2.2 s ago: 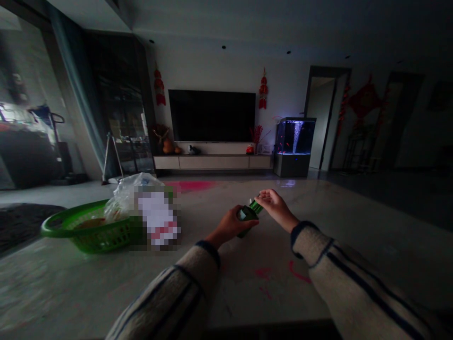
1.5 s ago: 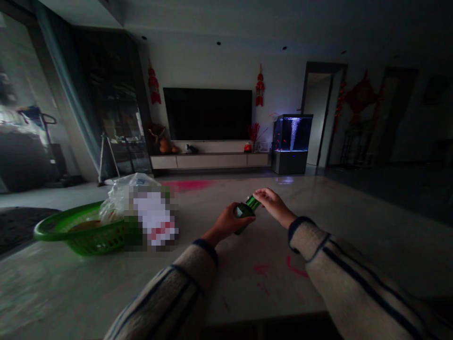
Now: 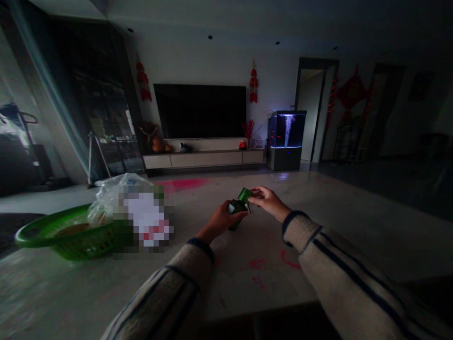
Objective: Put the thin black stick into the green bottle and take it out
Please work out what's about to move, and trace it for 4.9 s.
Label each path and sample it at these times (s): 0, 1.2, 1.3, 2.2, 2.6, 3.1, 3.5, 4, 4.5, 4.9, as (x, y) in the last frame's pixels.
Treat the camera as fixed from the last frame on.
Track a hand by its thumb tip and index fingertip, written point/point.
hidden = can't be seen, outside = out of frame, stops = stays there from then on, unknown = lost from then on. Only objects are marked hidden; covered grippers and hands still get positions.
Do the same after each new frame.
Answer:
green bottle cap: (245, 195) (251, 191) (253, 189) (273, 184) (273, 183) (275, 188) (272, 195) (272, 198) stops
right hand: (248, 199)/(249, 191) (252, 191)/(253, 185) (254, 189)/(256, 184) (267, 188)/(276, 182) (269, 187)/(276, 178) (270, 191)/(278, 180) (269, 201)/(271, 187) (269, 204)/(270, 190) (267, 206)/(269, 191) (252, 197)/(251, 197)

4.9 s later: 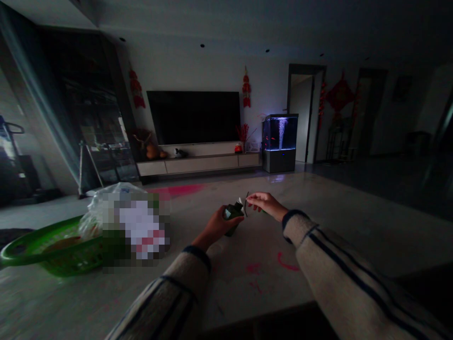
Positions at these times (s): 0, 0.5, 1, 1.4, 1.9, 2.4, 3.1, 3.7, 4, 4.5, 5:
green glass bottle: (232, 217) (228, 213) (222, 203) (229, 209) (234, 214) (235, 216) (232, 217) (219, 217) stops
short white stick: (240, 201) (240, 201) (240, 201) (240, 201) (240, 201) (240, 201) (240, 201) (240, 201) (240, 201) (236, 203) (231, 200)
left hand: (243, 218)/(233, 211) (237, 211)/(229, 207) (231, 200)/(222, 197) (237, 203)/(229, 202) (242, 212)/(234, 204) (239, 215)/(231, 207) (235, 217)/(233, 209) (217, 216)/(219, 206) (215, 216)/(215, 206) stops
right hand: (248, 201)/(247, 201) (244, 214)/(241, 208) (236, 229)/(236, 213) (233, 230)/(231, 216) (235, 233)/(234, 214) (236, 235)/(236, 214) (237, 234)/(236, 217) (246, 207)/(245, 208) (241, 206)/(242, 207) (246, 204)/(247, 206) (234, 189)/(234, 191)

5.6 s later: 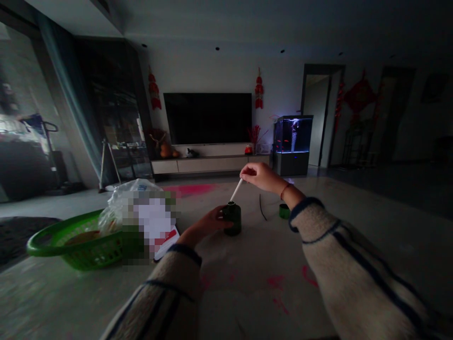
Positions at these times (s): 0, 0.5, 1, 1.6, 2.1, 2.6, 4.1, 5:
thin black stick: (260, 207) (260, 207) (260, 207) (260, 207) (260, 207) (248, 209) (251, 170) (248, 177)
short white stick: (236, 190) (233, 198) (232, 202) stops
left hand: (233, 225)/(231, 206) (233, 223)/(230, 206) (233, 216)/(230, 208) stops
right hand: (240, 177)/(241, 178) (235, 191)/(233, 193) (232, 199)/(228, 202) (235, 193)/(232, 195) (259, 211)/(262, 210) (260, 215)/(255, 215) (235, 187)/(234, 189) (233, 189)/(232, 190)

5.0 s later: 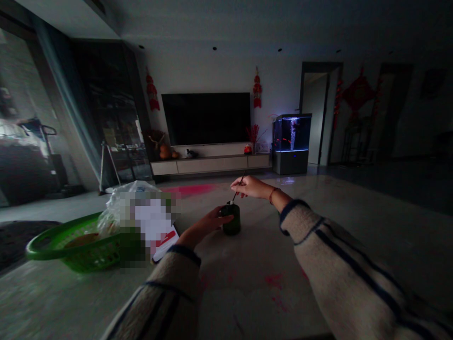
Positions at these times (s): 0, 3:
green glass bottle: (231, 219) (239, 205)
left hand: (232, 216)/(229, 207) (226, 227)/(229, 222)
right hand: (231, 189)/(230, 190) (235, 217)/(239, 202)

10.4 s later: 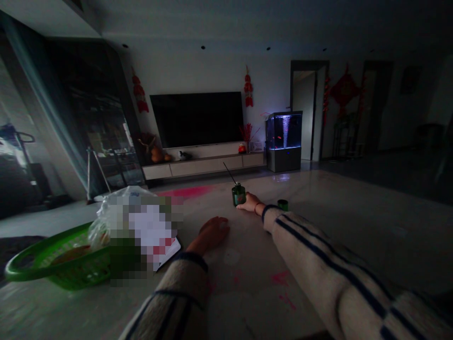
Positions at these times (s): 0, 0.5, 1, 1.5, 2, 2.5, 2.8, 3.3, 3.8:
thin black stick: hidden (229, 174) (229, 174) (229, 174) (229, 174) (229, 174) (231, 175) (247, 157) (267, 204)
short white stick: hidden hidden hidden hidden hidden hidden hidden (243, 175) (269, 212)
left hand: (227, 227)/(227, 222) (224, 223)/(223, 225) (222, 227)/(222, 227) (217, 221)/(225, 193) (214, 225)/(224, 197) (216, 229)/(222, 202) (222, 226)/(226, 204) (225, 226)/(227, 207) (225, 225)/(226, 209)

